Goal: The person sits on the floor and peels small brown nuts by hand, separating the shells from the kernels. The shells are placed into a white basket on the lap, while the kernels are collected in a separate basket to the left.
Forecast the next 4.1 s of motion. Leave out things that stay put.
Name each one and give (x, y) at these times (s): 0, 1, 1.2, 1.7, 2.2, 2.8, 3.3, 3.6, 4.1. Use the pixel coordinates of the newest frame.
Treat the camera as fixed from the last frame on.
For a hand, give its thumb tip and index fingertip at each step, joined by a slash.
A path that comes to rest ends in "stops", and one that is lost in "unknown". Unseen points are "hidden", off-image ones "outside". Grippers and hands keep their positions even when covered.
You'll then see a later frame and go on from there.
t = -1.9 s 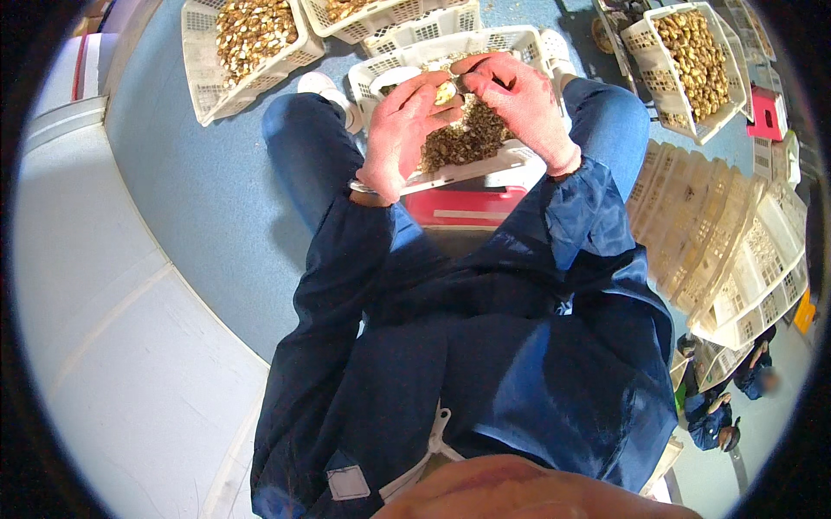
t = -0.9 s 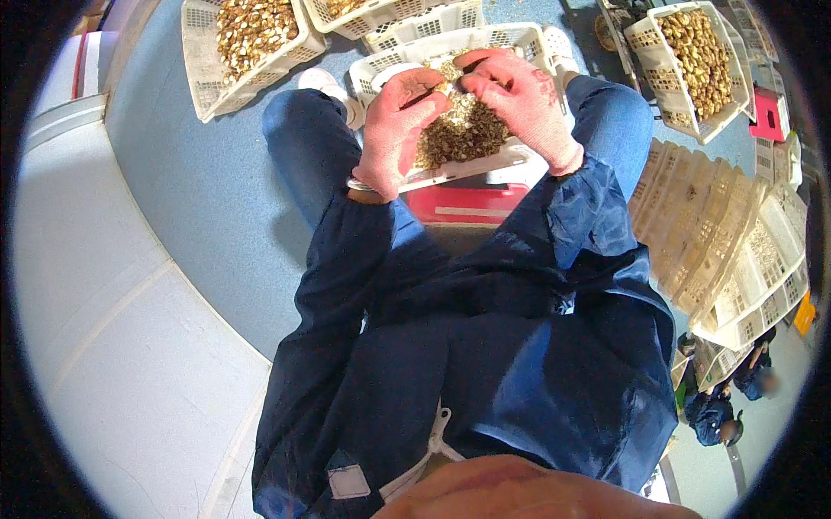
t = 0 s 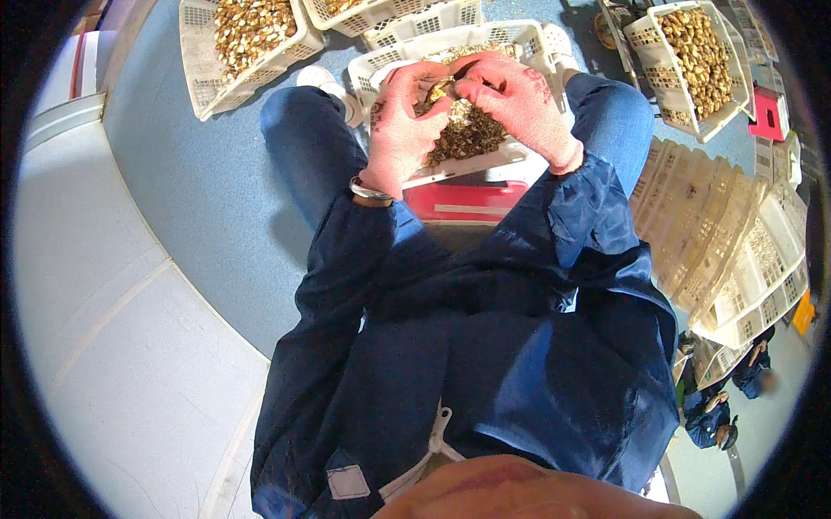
small metal peeling blade: (453, 86) (458, 89) (466, 83) (454, 89) (456, 89) (466, 82) (465, 85) (471, 76) (485, 70)
partly peeled brown nut: (438, 92) (445, 99) (444, 96) (437, 98) (435, 98) (436, 96) (442, 95) (442, 90) (404, 64)
left hand: (449, 105)/(437, 72) (447, 116)/(447, 79) (447, 118)/(445, 75) (441, 111)/(440, 70) (434, 106)/(442, 71) (437, 108)/(438, 73) (446, 112)/(442, 73) (438, 104)/(442, 71) (384, 70)/(399, 44)
right hand: (464, 86)/(467, 83) (469, 90)/(468, 83) (469, 87)/(469, 81) (465, 93)/(470, 90) (467, 89)/(469, 86) (469, 86)/(471, 82) (476, 82)/(476, 83) (485, 72)/(482, 74) (497, 66)/(493, 73)

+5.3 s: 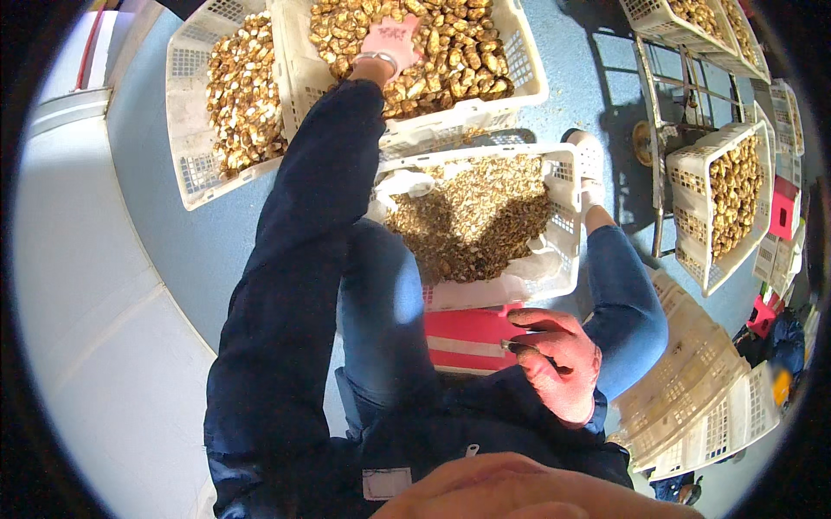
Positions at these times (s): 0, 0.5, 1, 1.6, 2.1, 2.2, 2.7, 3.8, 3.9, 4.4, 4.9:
small metal peeling blade: (510, 345) (502, 338) (474, 313) (490, 301) (485, 305) (487, 306) (500, 304) (489, 313) (497, 313) (482, 318) (479, 315)
handful of brown nuts: hidden (367, 60) (415, 230) (446, 291) (448, 304) (445, 308) (439, 326) (443, 326) (443, 323) (437, 312) (437, 308)
left hand: (427, 56)/(422, 28) (372, 46)/(374, 21) (377, 177)/(431, 192) (458, 302)/(459, 249) (451, 288)/(471, 263) (452, 291)/(474, 268) (454, 314)/(475, 284) (442, 322)/(463, 293) (454, 316)/(466, 285) (459, 313)/(463, 283) (461, 319)/(461, 289)
right hand: (520, 357)/(516, 344) (515, 348)/(513, 342) (490, 323)/(482, 312) (502, 309)/(497, 291) (499, 315)/(496, 299) (499, 317)/(499, 303) (502, 316)/(505, 303) (502, 321)/(505, 305) (499, 324)/(502, 305) (495, 326)/(499, 308) (495, 324)/(495, 309)

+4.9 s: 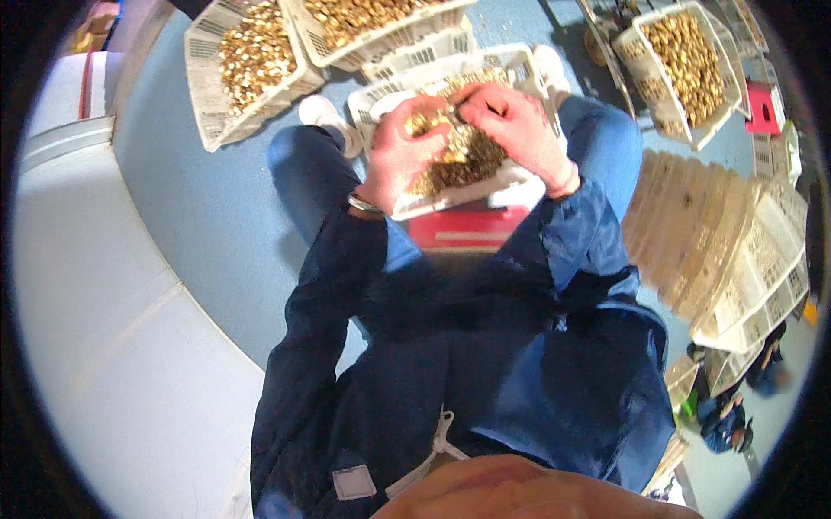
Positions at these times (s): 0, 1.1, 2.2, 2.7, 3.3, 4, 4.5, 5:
small metal peeling blade: (456, 113) (488, 108) (474, 101) (472, 101) (466, 106) (465, 107) (456, 110) (455, 109)
handful of brown nuts: (423, 127) (439, 142) (432, 145) (423, 131) (421, 133) (420, 134) (420, 129) (429, 151)
left hand: (445, 131)/(439, 108) (427, 116)/(446, 104) (440, 125)/(440, 110) (446, 129)/(440, 110) (440, 129)/(434, 109) (440, 127)/(434, 108) (438, 125)/(431, 105) (428, 118)/(434, 106)
right hand: (470, 111)/(470, 111) (496, 107)/(500, 118) (479, 110)/(479, 108) (479, 106)/(480, 106) (475, 108)/(478, 112) (480, 101)/(478, 102) (474, 104)/(472, 106) (472, 101)/(471, 103)

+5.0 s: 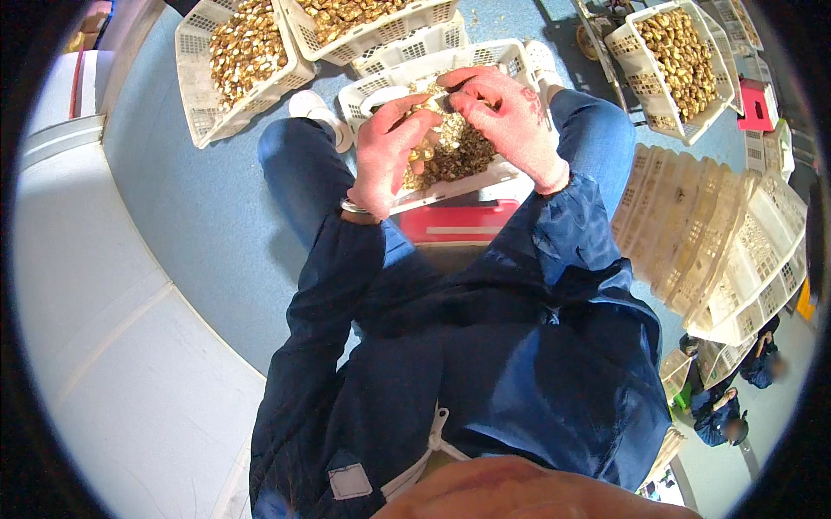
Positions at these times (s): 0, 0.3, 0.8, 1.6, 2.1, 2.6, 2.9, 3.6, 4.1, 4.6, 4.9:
small metal peeling blade: (445, 103) (467, 90) (453, 90) (442, 97) (446, 103) (446, 107) (442, 109) (443, 106) (451, 102) (446, 108) (438, 112)
handful of brown nuts: (419, 145) (304, 81) (353, 69) (419, 116) (416, 133) (415, 131) (422, 133) (425, 132) (421, 140) stops
left hand: (418, 112)/(424, 99) (279, 59)/(302, 50) (367, 65)/(358, 40) (417, 90)/(437, 80) (433, 113)/(442, 99) (436, 118)/(440, 100) (427, 113)/(432, 98) (425, 137)/(431, 105) (425, 118)/(433, 106) (424, 120)/(432, 115) (428, 122)/(432, 115)
right hand: (463, 94)/(462, 96) (480, 85)/(478, 90) (467, 87)/(462, 90) (456, 99)/(451, 93) (458, 110)/(457, 104) (459, 107)/(457, 102) (455, 110)/(455, 112) (457, 112)/(453, 104) (456, 103)/(454, 98) (451, 110)/(455, 108) (447, 114)/(450, 111)

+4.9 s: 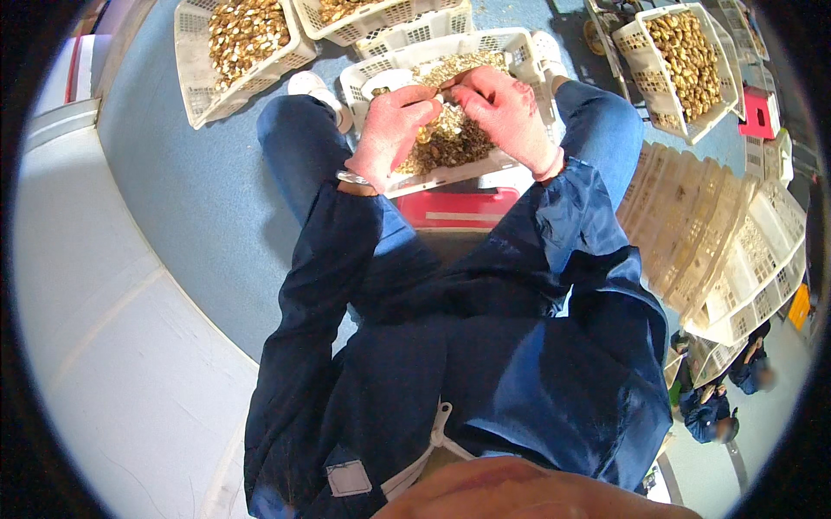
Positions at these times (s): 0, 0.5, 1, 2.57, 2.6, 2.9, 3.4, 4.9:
handful of brown nuts: (425, 125) (420, 111) (424, 107) (420, 117) (418, 117) (418, 116) (420, 118) (412, 113)
left hand: (437, 104)/(441, 97) (440, 107)/(433, 93) (443, 106)/(436, 90) (448, 124)/(444, 103) (448, 125)/(443, 103) (449, 125)/(444, 103) (449, 122)/(450, 102) (441, 113)/(437, 93)
right hand: (458, 96)/(461, 93) (460, 91)/(463, 91) (451, 103)/(454, 94) (457, 117)/(467, 108) (457, 116)/(467, 107) (456, 111)/(468, 104) (470, 91)/(476, 87) (452, 113)/(460, 104)

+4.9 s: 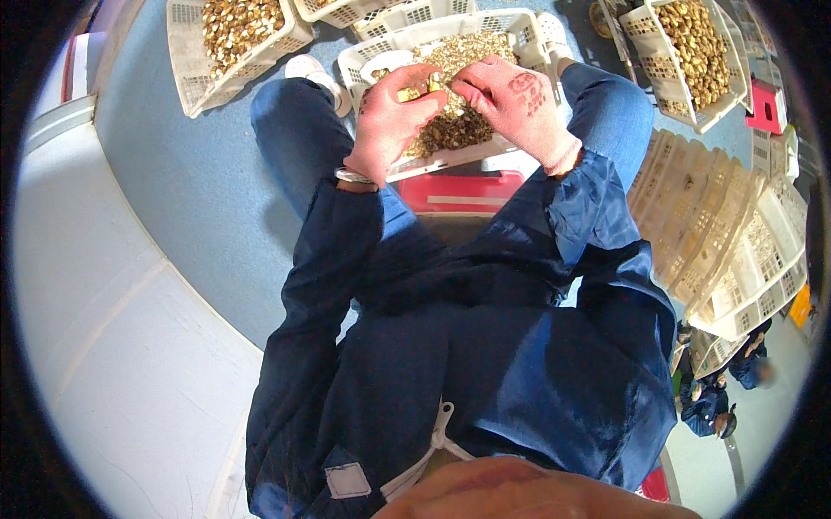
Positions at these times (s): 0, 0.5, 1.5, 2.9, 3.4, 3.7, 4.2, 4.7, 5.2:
small metal peeling blade: hidden hidden hidden (431, 84) (443, 81) (435, 88) (458, 80) (437, 87) (458, 79)
handful of brown nuts: (413, 93) (418, 90) (420, 93) (421, 84) stops
left hand: (444, 94)/(439, 73) (446, 94)/(425, 72) (434, 101)/(425, 77) (417, 87)/(415, 71) (426, 89)/(420, 76) (421, 90)/(420, 74) (435, 85)/(430, 68) (418, 88)/(427, 70) (428, 83)/(425, 71)
right hand: (456, 94)/(464, 85) (450, 86)/(458, 79) (440, 89)/(451, 83) (436, 96)/(440, 85) (451, 81)/(455, 80) (443, 93)/(445, 86) (468, 78)/(466, 78) (446, 90)/(450, 85) (471, 81)/(465, 81)

